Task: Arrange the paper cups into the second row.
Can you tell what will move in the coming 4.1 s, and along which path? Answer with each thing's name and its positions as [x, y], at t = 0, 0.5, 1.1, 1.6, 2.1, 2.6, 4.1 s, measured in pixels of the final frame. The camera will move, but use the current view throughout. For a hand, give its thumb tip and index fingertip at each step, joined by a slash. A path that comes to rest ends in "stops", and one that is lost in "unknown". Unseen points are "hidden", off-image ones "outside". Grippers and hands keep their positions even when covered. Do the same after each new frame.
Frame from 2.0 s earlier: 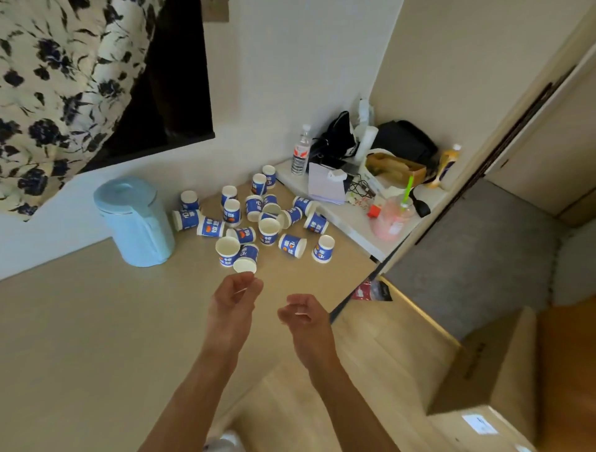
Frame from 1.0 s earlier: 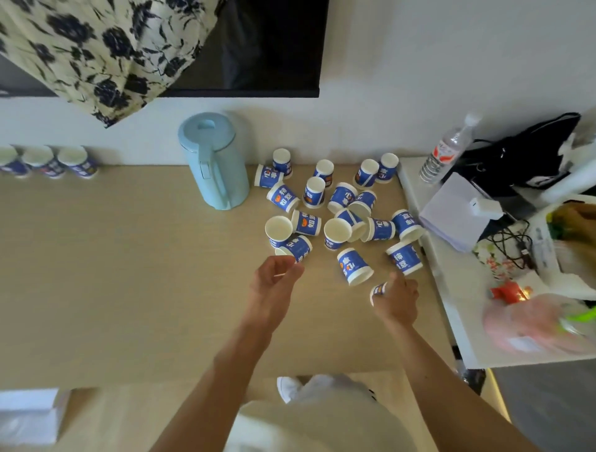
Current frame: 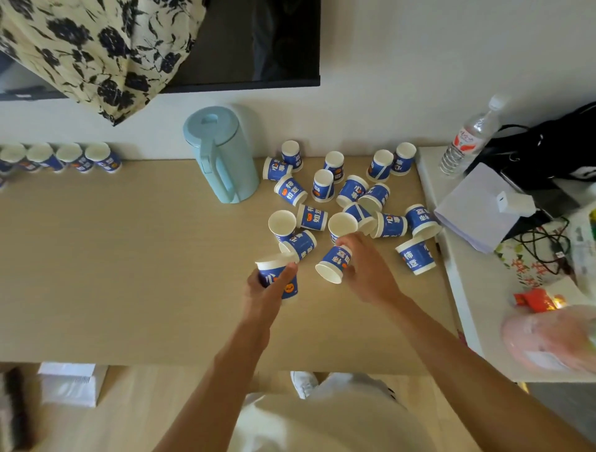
blue and white paper cup: [277, 277] [237, 295] [127, 321] outside outside outside outside
blue and white paper cup: [334, 264] [332, 270] [241, 278] [49, 306] outside outside [7, 176]
left hand: [293, 264]/[288, 266] [250, 282]/[244, 281] [153, 316]/[149, 306] outside outside outside outside
right hand: [344, 269]/[337, 243] [349, 274]/[326, 256] [230, 298]/[246, 269] [35, 329]/[61, 292] outside/[7, 257] outside [10, 187]/[18, 174]

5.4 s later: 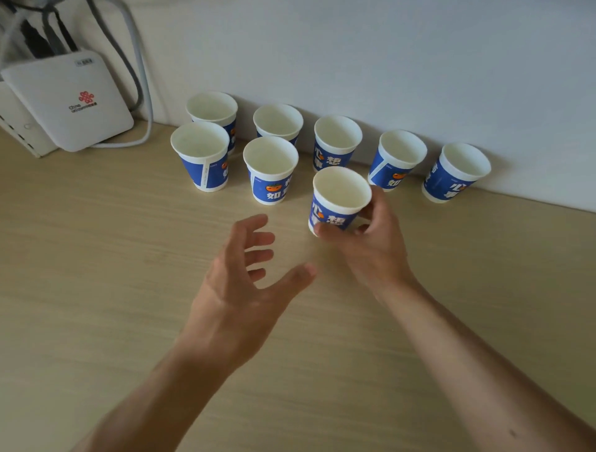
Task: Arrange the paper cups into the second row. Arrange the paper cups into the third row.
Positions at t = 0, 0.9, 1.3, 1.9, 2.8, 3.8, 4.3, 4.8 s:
blue and white paper cup: [338, 200] [335, 182] stops
left hand: [316, 272]/[273, 213] [279, 268]/[247, 222] [347, 415]/[288, 319] unknown
right hand: [314, 226]/[340, 191] [321, 216]/[354, 179] [413, 333]/[468, 288] unknown

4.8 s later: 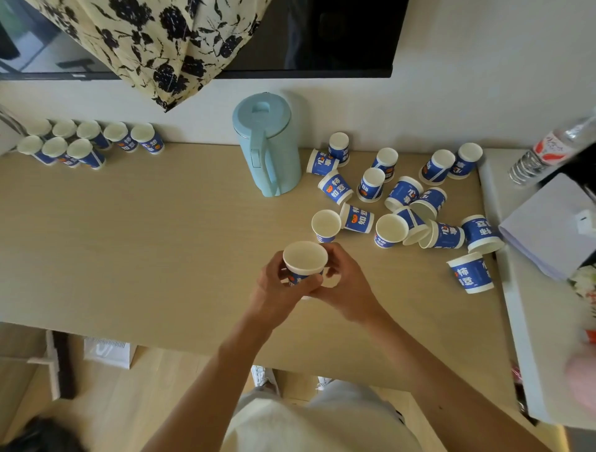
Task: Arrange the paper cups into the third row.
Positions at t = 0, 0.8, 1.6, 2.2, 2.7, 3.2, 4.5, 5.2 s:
blue and white paper cup: [304, 264] [254, 282] [177, 298] [11, 358] outside outside [48, 192] [54, 185]
blue and white paper cup: [326, 226] [322, 227] [271, 254] [152, 303] [101, 248] [71, 186] [114, 156] [113, 154]
left hand: [318, 279]/[305, 254] [273, 289]/[254, 268] [193, 307]/[183, 282] [22, 371]/[15, 345] outside outside [51, 206]/[61, 188] [64, 198]/[65, 180]
right hand: [299, 290]/[309, 254] [317, 246]/[328, 208] [260, 269]/[276, 237] [142, 319]/[153, 286] [87, 259]/[110, 233] [61, 196]/[78, 178] [113, 169]/[116, 153] [116, 186]/[116, 166]

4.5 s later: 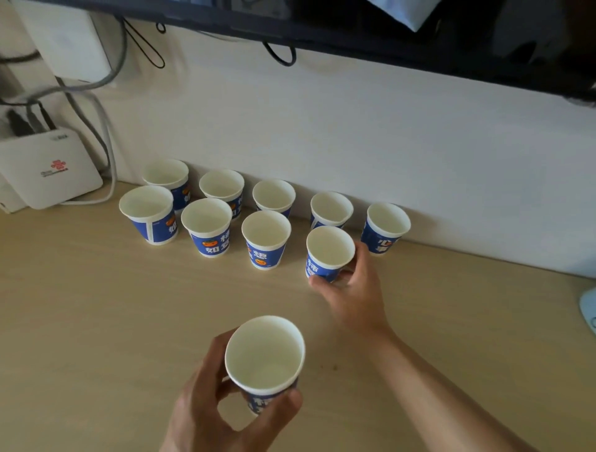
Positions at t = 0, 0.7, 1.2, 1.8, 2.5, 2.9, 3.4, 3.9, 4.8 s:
blue and white paper cup: [265, 363] [292, 344] [372, 326] [390, 272] [388, 265] stops
left hand: [299, 433]/[276, 340] [326, 396]/[297, 320] [394, 366]/[368, 305] [357, 388]/[325, 327] [344, 389]/[315, 331] outside/[364, 413] unknown
right hand: [312, 279]/[333, 250] [346, 327]/[357, 282] [357, 368]/[366, 305] [370, 296]/[394, 267] [376, 306]/[406, 272] [471, 413]/[505, 378] unknown

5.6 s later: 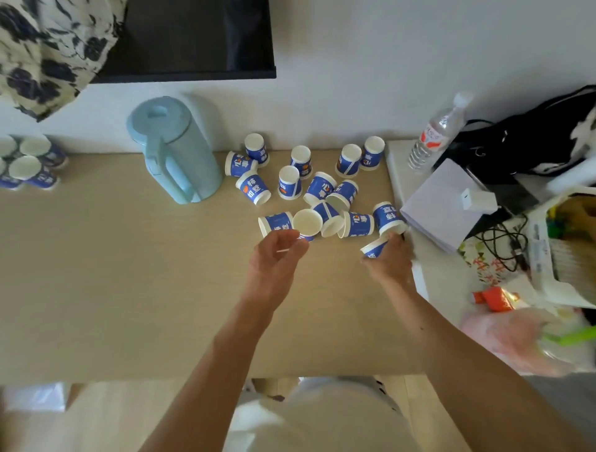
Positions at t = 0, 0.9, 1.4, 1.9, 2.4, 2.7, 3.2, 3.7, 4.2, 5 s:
blue and white paper cup: [375, 248] [300, 252] [282, 260] [281, 265] [280, 275] [268, 284] [153, 319] outside outside outside
blue and white paper cup: [388, 219] [388, 219] [390, 222] [390, 273] [354, 296] [337, 299] [249, 272] [35, 340] outside outside
left hand: [303, 239]/[302, 235] [315, 253]/[300, 240] [297, 257]/[282, 248] [295, 264]/[280, 252] [294, 272]/[277, 262] [283, 283]/[267, 272] [174, 316]/[160, 299] outside outside outside
right hand: [364, 259]/[387, 240] [317, 267]/[319, 214] [391, 214]/[374, 212] [400, 266]/[385, 249] [378, 298]/[336, 286] [341, 319]/[329, 286] [237, 288]/[248, 257] [26, 356]/[45, 316] outside outside

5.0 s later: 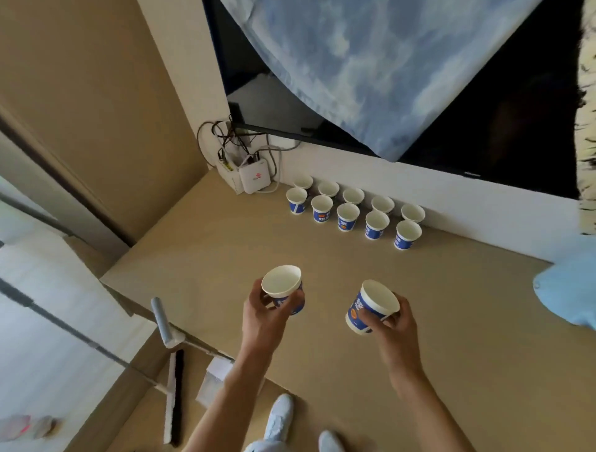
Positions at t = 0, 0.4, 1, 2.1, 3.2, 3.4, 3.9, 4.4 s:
blue and white paper cup: [283, 288] [268, 230] [283, 217] [285, 211] stops
blue and white paper cup: [372, 307] [327, 263] [317, 243] [306, 236] [311, 221] stops
left hand: [301, 297]/[286, 280] [282, 244]/[271, 229] [294, 226]/[284, 213] [294, 220]/[284, 206] [285, 252]/[278, 242] [283, 253]/[280, 245] [293, 263]/[286, 253] [336, 288]/[330, 275]
right hand: [358, 315]/[375, 294] [321, 276]/[343, 263] [315, 252]/[334, 242] [304, 247]/[319, 235] [305, 230]/[321, 219] [306, 231]/[322, 218] [314, 265]/[334, 249] [371, 303]/[406, 296]

